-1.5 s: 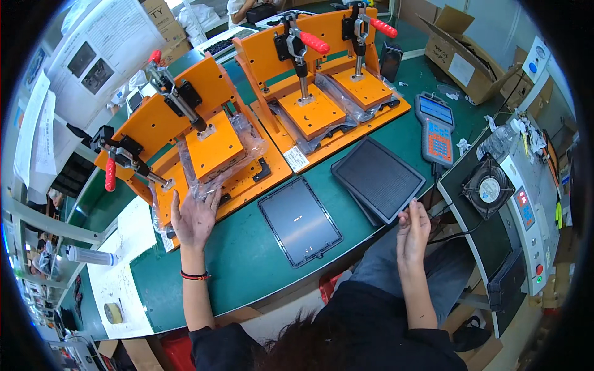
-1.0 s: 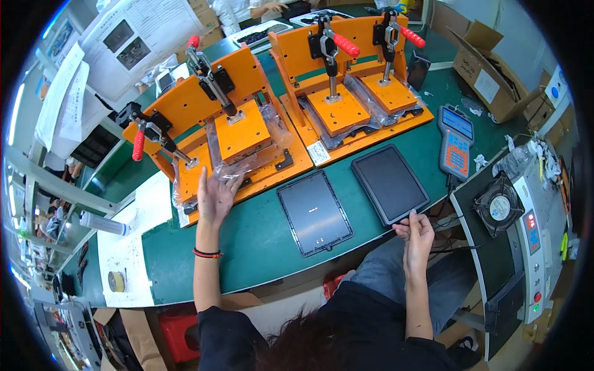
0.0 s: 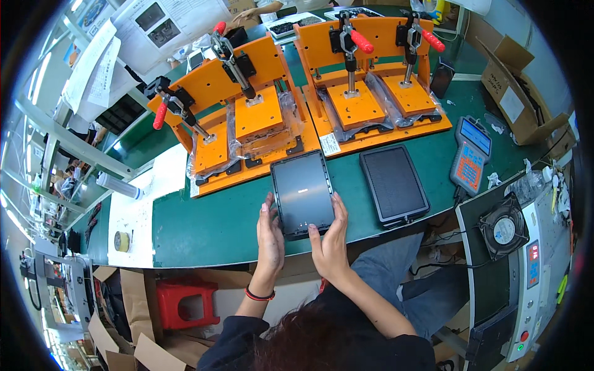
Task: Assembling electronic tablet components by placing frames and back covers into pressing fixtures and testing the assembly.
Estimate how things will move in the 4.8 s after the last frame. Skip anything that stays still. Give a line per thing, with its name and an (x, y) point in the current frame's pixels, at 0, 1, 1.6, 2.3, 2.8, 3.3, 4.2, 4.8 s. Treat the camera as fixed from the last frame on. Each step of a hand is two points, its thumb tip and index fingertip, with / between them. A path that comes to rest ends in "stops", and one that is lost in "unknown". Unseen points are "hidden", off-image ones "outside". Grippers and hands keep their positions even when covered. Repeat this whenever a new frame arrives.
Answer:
black framed tablet back cover: (303, 193) (276, 146) (267, 141) (273, 146) (273, 146) hidden hidden hidden
red toggle clamp handle: (220, 29) (220, 29) (220, 29) (220, 29) (249, 65) (283, 69) stops
left hand: (263, 204)/(274, 194) (251, 167)/(244, 158) (261, 178)/(243, 163) (170, 52)/(175, 53) (251, 69)/(248, 75) (359, 209)/(361, 218) (407, 293)/(410, 286) (452, 352)/(442, 355)
right hand: (311, 225)/(335, 198) (286, 160)/(307, 139) (286, 159)/(304, 130) (281, 196)/(294, 169) (327, 209)/(332, 193) (386, 272)/(382, 262) unknown

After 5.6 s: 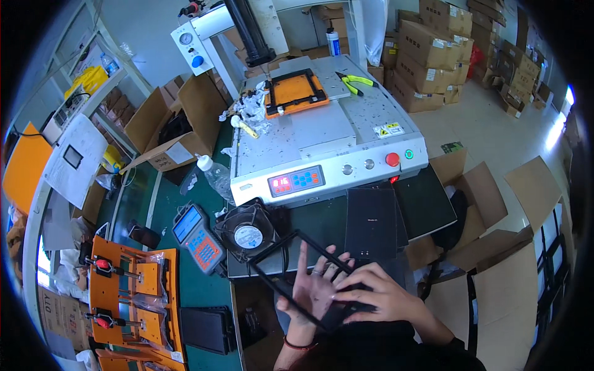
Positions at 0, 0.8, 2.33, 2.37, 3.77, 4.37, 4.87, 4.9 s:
black plastic tablet frame: (294, 91) (294, 91) (222, 288) (221, 293) (285, 304) (233, 328) (237, 332) (238, 332)
black plastic tablet frame: (304, 279) (421, 201) (310, 102) (307, 101) (296, 110) stops
yellow stick with white swab tip: (244, 126) (244, 126) (244, 126) (244, 126) (244, 126) (240, 123) (252, 87) (255, 83)
left hand: (278, 301)/(307, 242) (383, 277)/(350, 234) (242, 301)/(185, 275) (243, 314)/(190, 288) (233, 339)/(314, 247) (201, 353)/(238, 291) (212, 357)/(258, 299) (211, 357)/(258, 298)
right hand: (349, 320)/(339, 296) (431, 256)/(430, 243) (316, 115)/(315, 110) (311, 116)/(310, 112) (306, 325)/(275, 331) (250, 128)/(250, 121) (253, 98)/(259, 98) (255, 92)/(261, 92)

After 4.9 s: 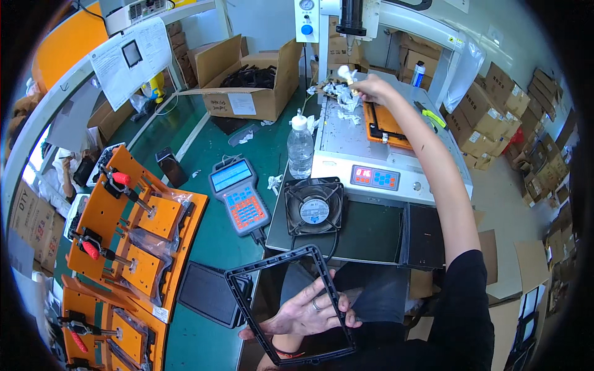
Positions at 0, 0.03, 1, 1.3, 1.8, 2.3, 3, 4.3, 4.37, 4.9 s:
black plastic tablet frame: (291, 306) (292, 306) (287, 315) (312, 300) (350, 293) (353, 284) (352, 281) (326, 275) (315, 280) (226, 333)
black tablet back panel: (426, 237) (426, 237) (426, 237) (426, 237) (426, 237) (432, 247) (378, 278) (328, 276) (318, 281) (226, 335)
yellow stick with white swab tip: (349, 79) (353, 78) (320, 111) (329, 114) (329, 114) (329, 114) (329, 114) (329, 114) (329, 114) hidden
left hand: (235, 330)/(332, 273) (235, 329)/(333, 272) (261, 296)/(313, 286) (275, 304)/(333, 274) (338, 285)/(368, 267) (306, 294)/(371, 260) (328, 296)/(356, 263) (323, 298)/(299, 278) (317, 302)/(292, 283) (236, 355)/(214, 344)
right hand: (349, 89)/(354, 92) (353, 85)/(358, 88) (337, 137)/(344, 128) (454, 182)/(460, 172) (443, 218)/(461, 195) (431, 275)/(438, 250) (379, 312)/(372, 301) (357, 285)/(351, 267) (351, 285)/(344, 267) (280, 345)/(269, 344)

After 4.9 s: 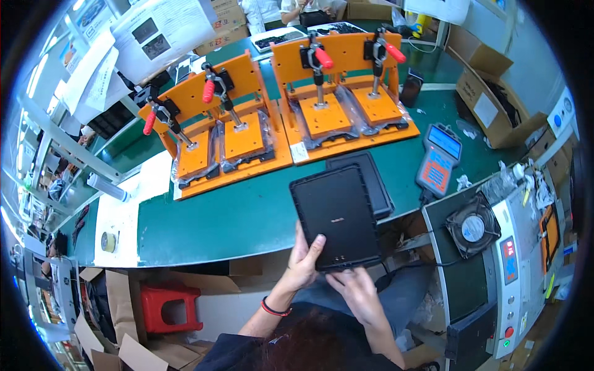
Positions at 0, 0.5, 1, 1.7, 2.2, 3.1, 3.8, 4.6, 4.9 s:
black plastic tablet frame: (336, 218) (281, 212) (279, 217) (203, 179) (197, 175) (199, 171) (194, 170) (193, 167) (198, 167)
black tablet back panel: (336, 219) (283, 213) (282, 219) (205, 180) (197, 176) (199, 171) (194, 171) (193, 168) (198, 167)
red toggle clamp handle: (149, 122) (149, 122) (125, 79) (148, 80) stops
left hand: (321, 238)/(311, 213) (191, 152)/(156, 139) (137, 78)/(140, 66) (118, 87)/(114, 89) (162, 167)/(171, 166) (152, 180)/(166, 166) (161, 178)/(176, 171) (156, 176)/(172, 171) (158, 167)/(165, 169)
right hand: (353, 269)/(345, 260) (289, 244)/(284, 255) (289, 252)/(281, 262) (206, 194)/(208, 207) (200, 183)/(195, 196) (196, 178)/(188, 187) (200, 180)/(211, 157) (195, 171)/(212, 152) (185, 181)/(196, 175)

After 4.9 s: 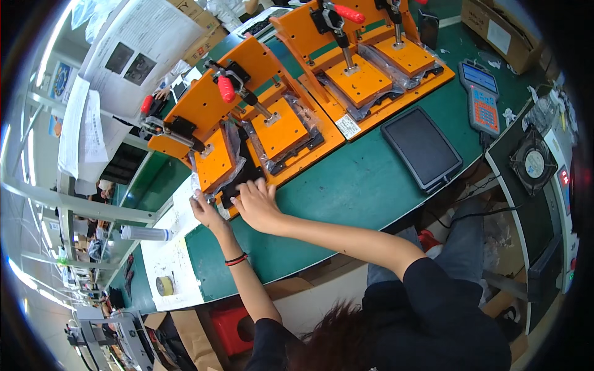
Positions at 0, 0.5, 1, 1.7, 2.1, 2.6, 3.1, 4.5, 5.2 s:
black plastic tablet frame: (239, 178) (240, 173) (242, 171) (267, 204) (355, 231) (361, 217) (393, 183) (414, 144) (447, 149)
black tablet back panel: (239, 178) (240, 173) (242, 171) (267, 204) (355, 231) (361, 217) (393, 183) (414, 144) (447, 149)
left hand: (194, 193)/(202, 193) (194, 188)/(199, 193) (181, 182)/(203, 177) (127, 158)/(134, 156) (76, 152)/(98, 130) (243, 163)/(239, 152) (320, 144)/(352, 131) (380, 105)/(380, 107) (542, 284)/(557, 245)
right hand: (230, 198)/(239, 188) (222, 189)/(224, 193) (230, 183)/(232, 192) (278, 233)/(282, 248) (377, 264)/(372, 275) (382, 250)/(375, 260) (417, 234)/(418, 224) (426, 177)/(432, 186) (553, 260)/(562, 246)

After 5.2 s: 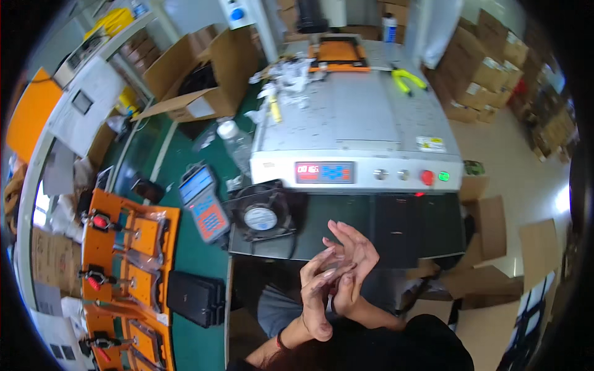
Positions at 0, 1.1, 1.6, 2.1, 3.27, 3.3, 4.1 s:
black plastic tablet frame: (339, 52) (339, 52) (339, 52) (339, 52) (339, 52) (339, 52) (335, 79)
black plastic tablet frame: hidden (527, 289) hidden hidden (543, 298) (544, 296) (556, 264)
left hand: (327, 330)/(327, 269) (345, 216)/(346, 200) (354, 216)/(355, 199) (356, 229)/(356, 206) (356, 226)/(346, 196) (355, 225)/(346, 196) (356, 69)/(308, 58)
right hand: (344, 277)/(359, 235) (526, 293)/(531, 292) (530, 292)/(531, 291) (530, 295)/(531, 293) (541, 292)/(544, 290) (542, 291)/(546, 289) (546, 284)/(551, 279)

